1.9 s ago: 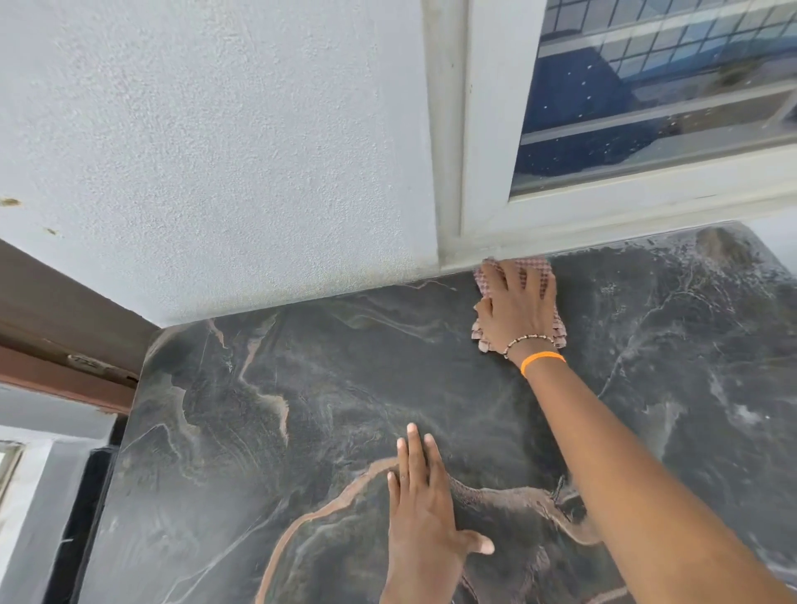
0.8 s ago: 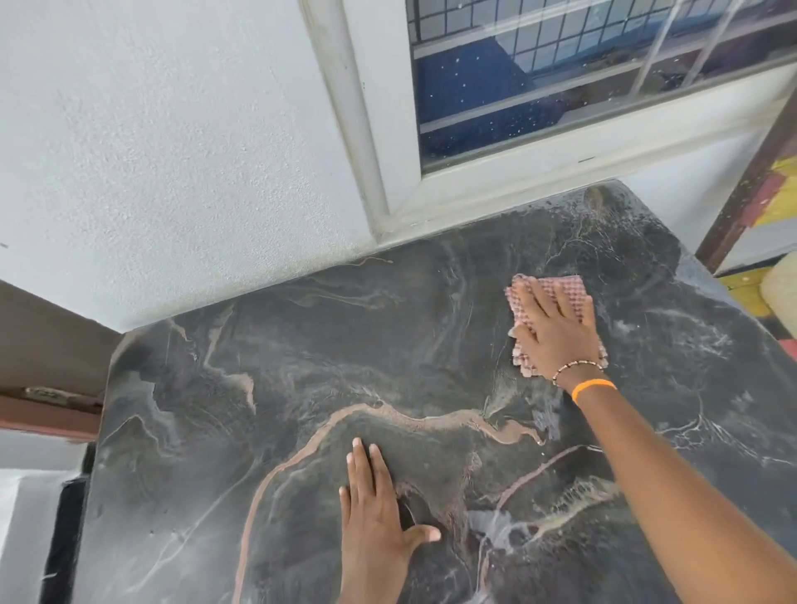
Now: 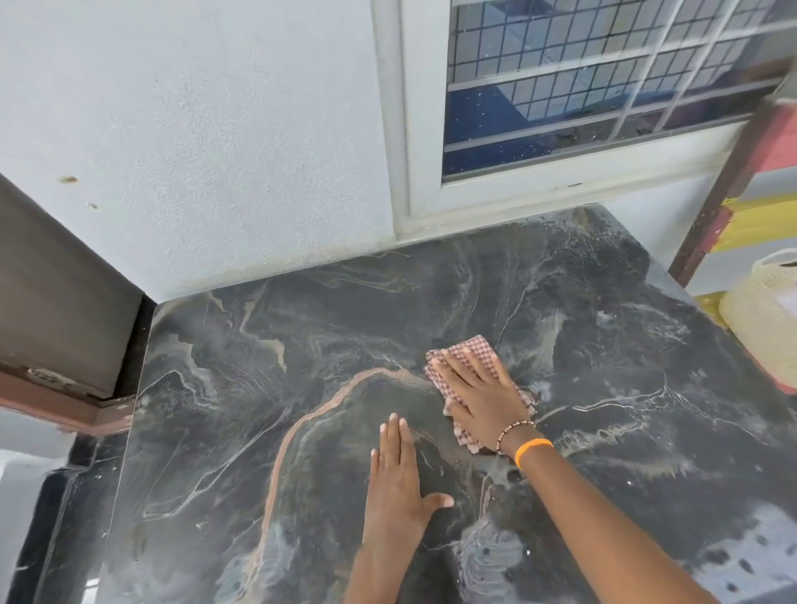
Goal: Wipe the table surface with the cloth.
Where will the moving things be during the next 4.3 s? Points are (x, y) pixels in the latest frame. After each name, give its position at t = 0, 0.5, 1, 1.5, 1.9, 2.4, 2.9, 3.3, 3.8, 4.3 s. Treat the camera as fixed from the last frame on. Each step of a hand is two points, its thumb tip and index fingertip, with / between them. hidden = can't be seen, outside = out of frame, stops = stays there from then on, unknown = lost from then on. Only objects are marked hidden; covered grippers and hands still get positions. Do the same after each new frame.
red checkered cloth: (478, 389) (653, 398) (636, 316) (616, 349) (628, 282) (563, 296) (630, 248) (505, 257) (602, 227) (502, 256)
left hand: (453, 482)/(393, 409) (501, 486)/(443, 408) (540, 390)/(542, 401) (540, 387)/(514, 347) (585, 359)/(528, 309) (582, 359)/(524, 310) (577, 343)/(519, 294) stops
right hand: (452, 405)/(440, 365) (614, 382)/(633, 358) (608, 318)/(601, 286) (588, 359)/(579, 327) (600, 286)/(596, 255) (549, 312)/(531, 296) (603, 246)/(610, 221) (483, 265)/(473, 237) (579, 230)/(577, 205) (484, 264)/(469, 238)

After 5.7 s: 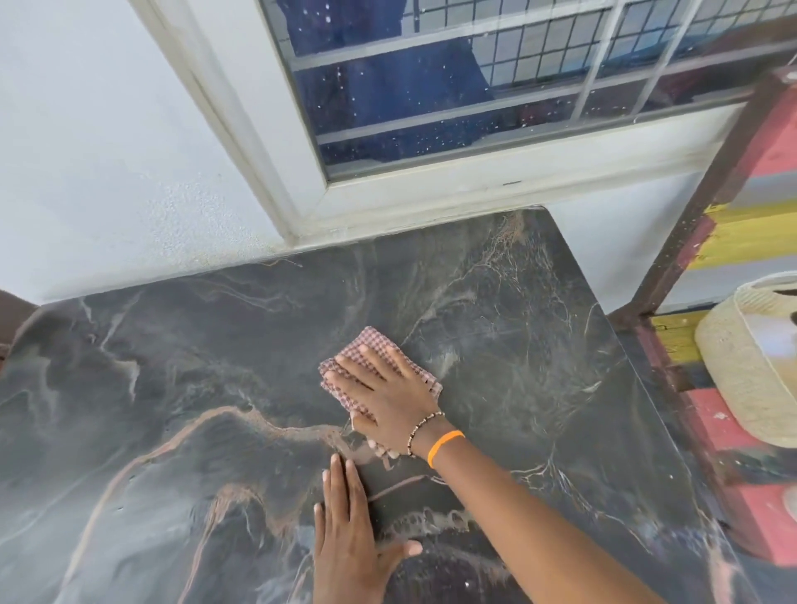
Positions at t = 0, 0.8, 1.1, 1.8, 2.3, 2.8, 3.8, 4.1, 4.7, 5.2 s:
red checkered cloth: (379, 384) (434, 433) (401, 498) (607, 567) outside outside (231, 554) outside (107, 503) outside
left hand: (423, 512)/(351, 476) (403, 592)/(343, 526) outside/(345, 551) outside/(341, 575) outside outside outside/(80, 601) outside outside outside
right hand: (359, 413)/(337, 373) (395, 449)/(397, 396) (374, 545)/(358, 483) (555, 562)/(564, 487) outside outside outside/(191, 542) outside (82, 536)/(63, 492) outside

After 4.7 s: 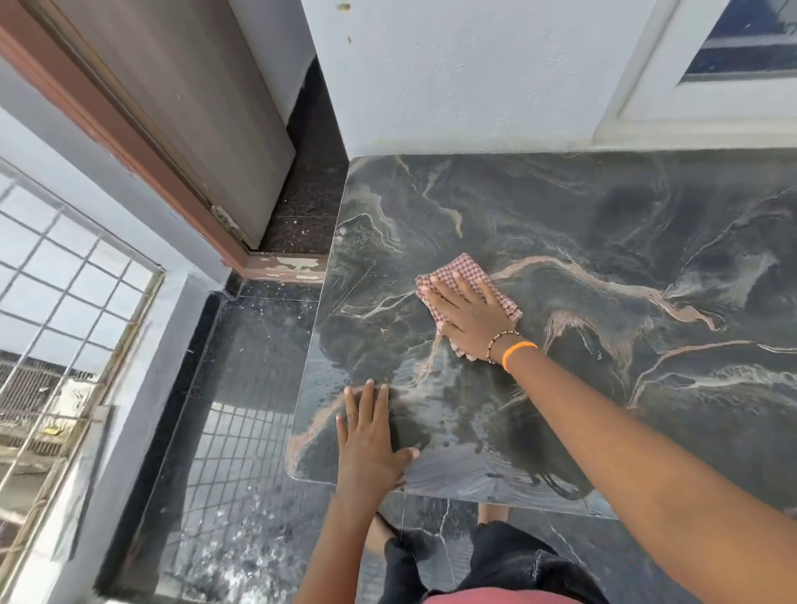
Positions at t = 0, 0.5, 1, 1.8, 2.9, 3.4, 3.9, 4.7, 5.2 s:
red checkered cloth: (466, 301) (441, 401) (350, 298) (374, 383) (338, 447) (452, 476) (721, 510) (639, 471) outside
left hand: (417, 439)/(380, 377) (367, 439)/(327, 373) (316, 474)/(279, 404) (307, 468)/(289, 399) (277, 514)/(285, 458) (343, 549)/(356, 487) (427, 558)/(427, 494) (550, 559)/(564, 498) (711, 522)/(724, 447)
right hand: (443, 321)/(428, 286) (406, 428)/(409, 385) (326, 318)/(318, 283) (339, 402)/(357, 365) (297, 509)/(313, 445) (460, 546)/(413, 482) (680, 524)/(699, 469) (606, 490)/(605, 438) outside

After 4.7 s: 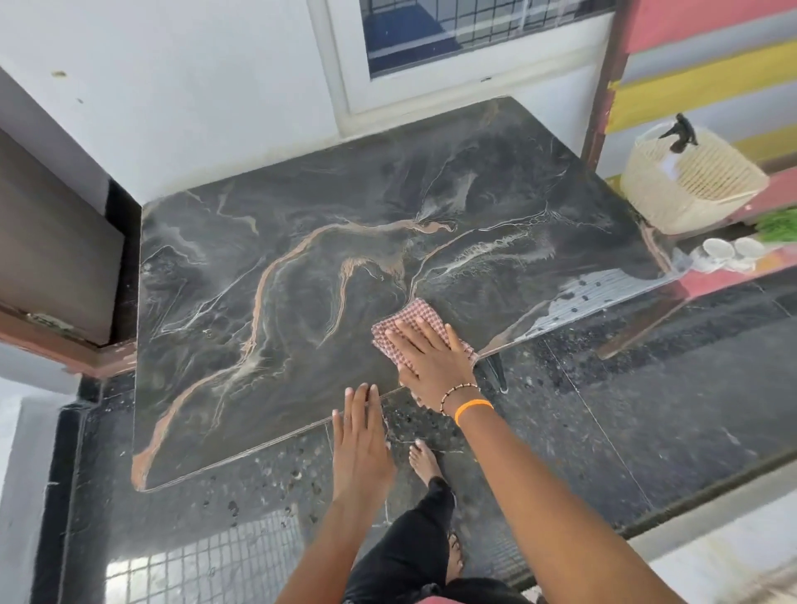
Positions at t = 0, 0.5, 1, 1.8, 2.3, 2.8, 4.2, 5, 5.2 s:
red checkered cloth: (420, 339) (589, 290) (557, 298) (578, 280) (639, 222) (581, 263) (688, 175) (721, 169) (715, 182)
left hand: (377, 430)/(364, 377) (471, 349)/(456, 295) (529, 340)/(508, 273) (545, 329)/(520, 257) (612, 301)/(574, 239) (609, 296)/(554, 246) (723, 174)/(673, 154) (732, 157)/(735, 148) (718, 164)/(714, 170)
right hand: (404, 363)/(392, 328) (565, 300)/(571, 272) (540, 311)/(535, 289) (555, 287)/(553, 269) (624, 225)/(617, 207) (590, 280)/(563, 267) (698, 163)/(683, 166) (745, 150)/(722, 163) (736, 166)/(722, 169)

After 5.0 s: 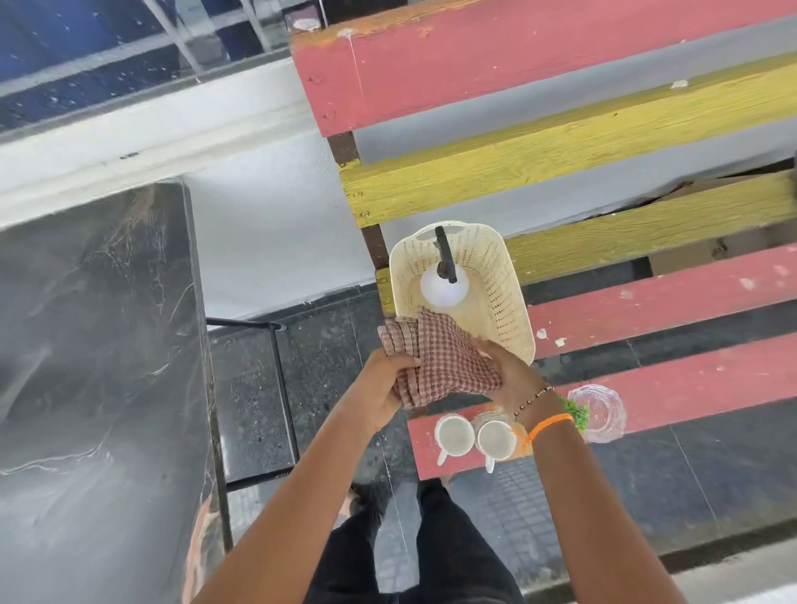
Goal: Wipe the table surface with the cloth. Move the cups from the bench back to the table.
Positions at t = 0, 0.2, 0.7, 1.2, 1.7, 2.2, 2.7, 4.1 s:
red checkered cloth: (437, 357) (455, 351) (456, 334) (456, 346) stops
white cup: (455, 436) (455, 436) (455, 436) (455, 436) (454, 435) (435, 450) (136, 526) outside
white cup: (496, 438) (496, 438) (496, 438) (496, 438) (495, 438) (480, 451) (215, 504) outside
left hand: (419, 368)/(431, 351) (435, 348)/(441, 346) (452, 334)/(435, 332) (422, 388)/(431, 378) (446, 472)/(443, 451) (422, 478)/(436, 491) (135, 577)/outside outside
right hand: (467, 339)/(452, 338) (478, 340)/(472, 331) (479, 332)/(476, 314) (500, 375)/(490, 373) (491, 468)/(486, 465) (476, 472)/(471, 496) (216, 552)/(198, 598) outside

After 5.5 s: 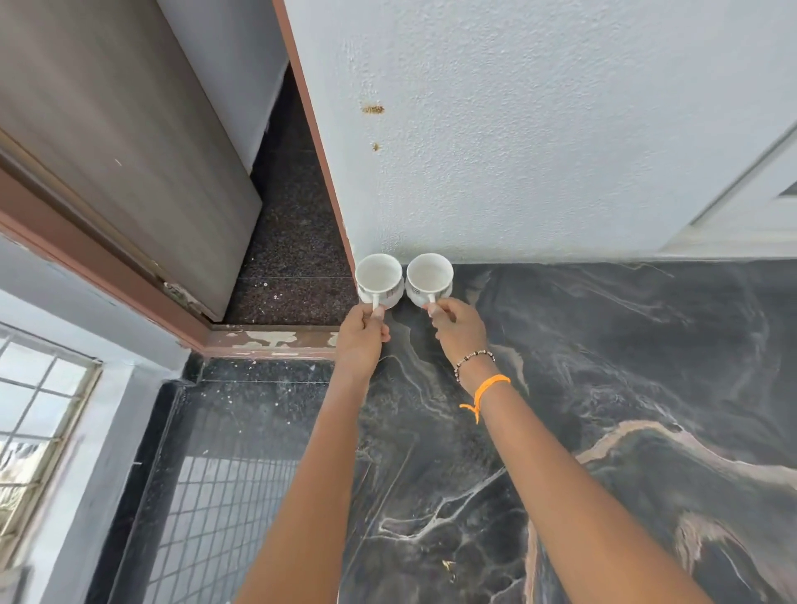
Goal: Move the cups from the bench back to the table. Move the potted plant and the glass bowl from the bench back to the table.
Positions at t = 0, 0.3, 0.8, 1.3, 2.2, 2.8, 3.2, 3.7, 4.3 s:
left hand: (377, 306)/(385, 311) (402, 354)/(394, 344) (775, 529)/(793, 522) outside outside outside outside outside outside
right hand: (430, 304)/(425, 316) (486, 334)/(476, 335) outside outside outside outside outside outside outside

